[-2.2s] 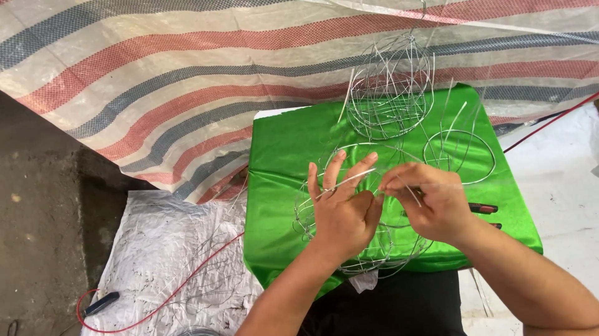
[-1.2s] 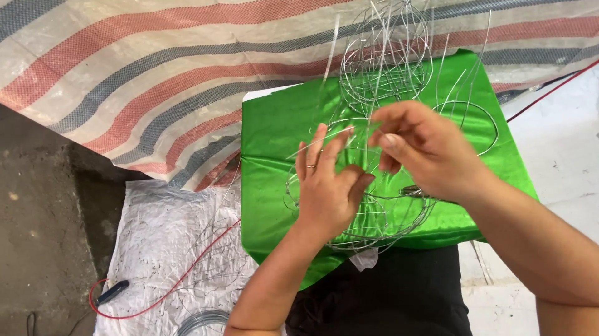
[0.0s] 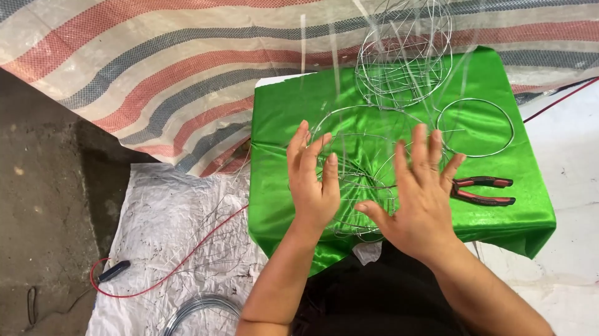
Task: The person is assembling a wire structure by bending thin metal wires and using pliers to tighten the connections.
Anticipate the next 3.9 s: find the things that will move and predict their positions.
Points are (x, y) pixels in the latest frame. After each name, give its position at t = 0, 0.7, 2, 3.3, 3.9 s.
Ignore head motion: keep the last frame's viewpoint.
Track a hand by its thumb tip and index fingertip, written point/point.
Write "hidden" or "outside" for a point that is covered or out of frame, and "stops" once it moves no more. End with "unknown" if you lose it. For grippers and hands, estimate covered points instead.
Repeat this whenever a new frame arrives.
unfinished wire cage with loose ends: (373, 161) (370, 132) (396, 134) (300, 122) (335, 120)
left hand: (330, 156)/(328, 137) (341, 178)/(321, 147) (280, 184)/(305, 162) (288, 188)/(291, 168) (324, 181)/(303, 167)
right hand: (355, 206)/(401, 140) (380, 180)/(389, 157) (461, 174)/(461, 183) (377, 196)/(377, 180) (336, 199)/(380, 146)

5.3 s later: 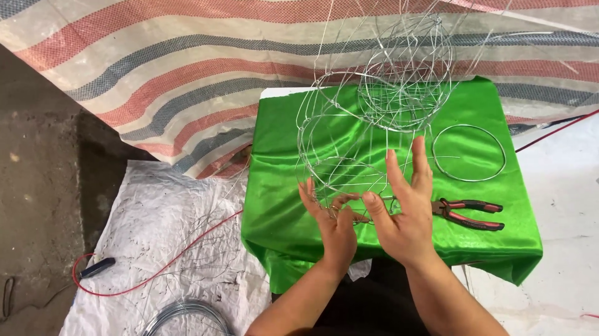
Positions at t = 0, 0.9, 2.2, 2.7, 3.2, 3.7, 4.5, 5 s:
unfinished wire cage with loose ends: (363, 145) (359, 153) (360, 155) (370, 160) (368, 160) (384, 156) (407, 146) (421, 155)
left hand: (348, 213)/(298, 185) (355, 180)/(316, 142) (343, 143)/(336, 120) (328, 160)/(333, 136) (331, 170)/(328, 130) (358, 138)/(354, 119) (309, 153)/(323, 133) (324, 140)/(331, 123)
right hand: (367, 190)/(390, 152) (377, 195)/(381, 173) (372, 203)/(379, 177) (391, 205)/(404, 178) (392, 209)/(406, 185) (406, 188)/(429, 159) (448, 194)/(495, 164) (473, 215)/(532, 186)

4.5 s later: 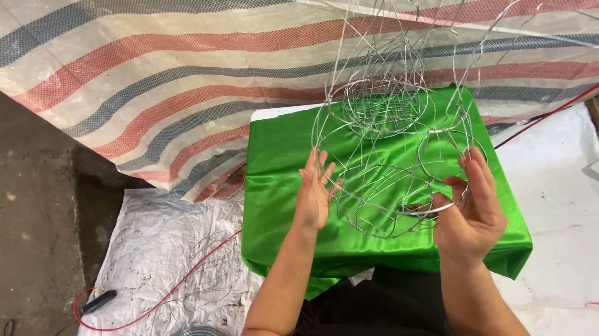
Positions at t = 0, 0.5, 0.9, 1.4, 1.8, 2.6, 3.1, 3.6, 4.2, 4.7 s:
unfinished wire cage with loose ends: (393, 154) (407, 161) (418, 169) (419, 157) (422, 156) (368, 147) (382, 115) (390, 130) (388, 138) (380, 147)
left hand: (302, 168)/(314, 148) (316, 154)/(321, 138) (313, 198)/(321, 128) (320, 172)/(320, 130) (309, 146)/(297, 114) (297, 131)/(310, 119) (351, 176)/(317, 138) (322, 162)/(298, 146) (327, 176)/(286, 147) (336, 172)/(330, 150)
right hand: (435, 196)/(473, 165) (461, 214)/(509, 182) (492, 199)/(520, 157) (491, 183)/(517, 148) (459, 151)/(468, 119) (444, 146)/(442, 119) (413, 145)/(414, 121) (399, 158)/(384, 141) (389, 162)/(366, 153) (382, 165)/(360, 159)

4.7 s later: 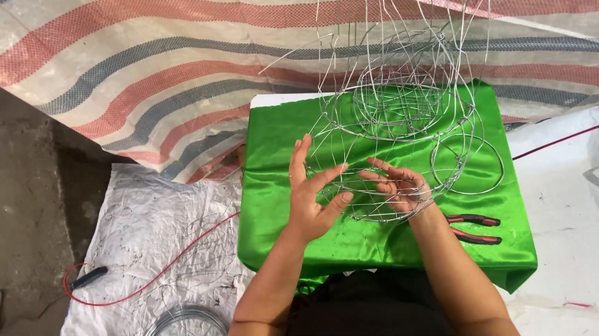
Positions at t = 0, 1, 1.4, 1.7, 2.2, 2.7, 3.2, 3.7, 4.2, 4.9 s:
unfinished wire cage with loose ends: (393, 149) (385, 149) (368, 162) (364, 165) (365, 156) (376, 157) (372, 155) (371, 154) (373, 156) (368, 158)
left hand: (351, 194)/(345, 167) (328, 177)/(338, 168) (322, 203)/(320, 198) (307, 192)/(302, 179) (371, 178)/(368, 147) (378, 193)/(380, 160) (375, 182)/(377, 163) (376, 175)/(379, 153) (376, 178)/(374, 151) (393, 240)/(380, 241)
right hand: (393, 170)/(369, 160) (415, 155)/(378, 163) (406, 161)/(379, 165) (391, 172)/(377, 167) (406, 170)/(396, 168) (422, 145)/(421, 117) (421, 160)/(410, 160) (385, 223)/(382, 206) (371, 194)/(378, 162) (362, 181)/(391, 171)

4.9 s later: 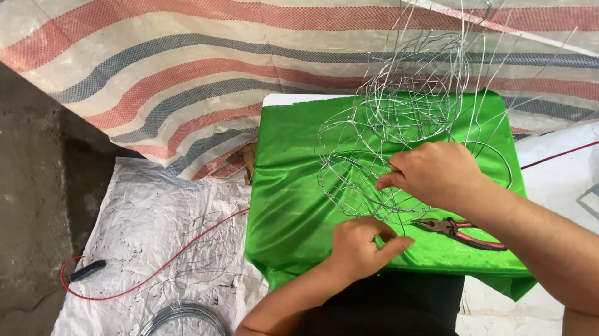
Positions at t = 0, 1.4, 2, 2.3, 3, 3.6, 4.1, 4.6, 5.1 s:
unfinished wire cage with loose ends: (384, 161) (379, 172) (380, 175) (380, 170) (380, 173) (386, 165) (374, 160) (354, 149) (336, 140)
left hand: (409, 240)/(395, 242) (374, 212)/(378, 203) (371, 231)/(372, 198) (372, 241)/(374, 215) (362, 205)/(356, 220) (337, 188)/(342, 191) (357, 198)/(355, 199) (362, 186)/(366, 176) (360, 174)/(366, 165)
right hand: (377, 182)/(406, 174) (369, 198)/(382, 211) (374, 200)/(364, 208) (370, 197)/(367, 197) (368, 207)/(357, 195) (389, 198)/(388, 187) (443, 142)/(425, 147) (387, 211)/(375, 200) (407, 218)/(405, 217)

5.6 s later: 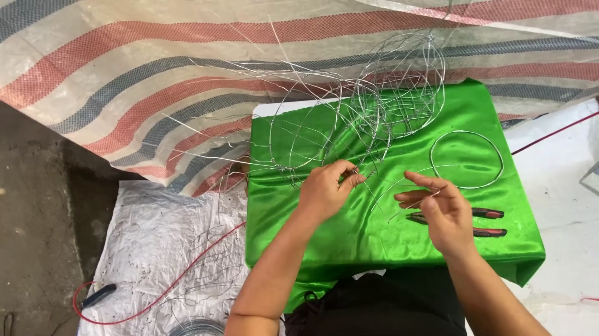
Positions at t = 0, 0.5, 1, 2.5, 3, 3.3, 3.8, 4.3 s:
unfinished wire cage with loose ends: (326, 135) (327, 140) (340, 145) (348, 145) (351, 137) stops
left hand: (363, 180)/(355, 173) (370, 176)/(363, 158) (385, 196)/(379, 182) (370, 188)/(350, 190) (372, 181)/(355, 185) (373, 175)/(356, 181) (377, 175)/(359, 182) (373, 173)/(354, 179)
right hand: (424, 197)/(418, 179) (373, 219)/(401, 195) (380, 199)/(390, 185) (371, 184)/(362, 179) (372, 183)/(364, 179) (373, 184)/(367, 181) (378, 182)/(371, 179) (373, 185)/(368, 187)

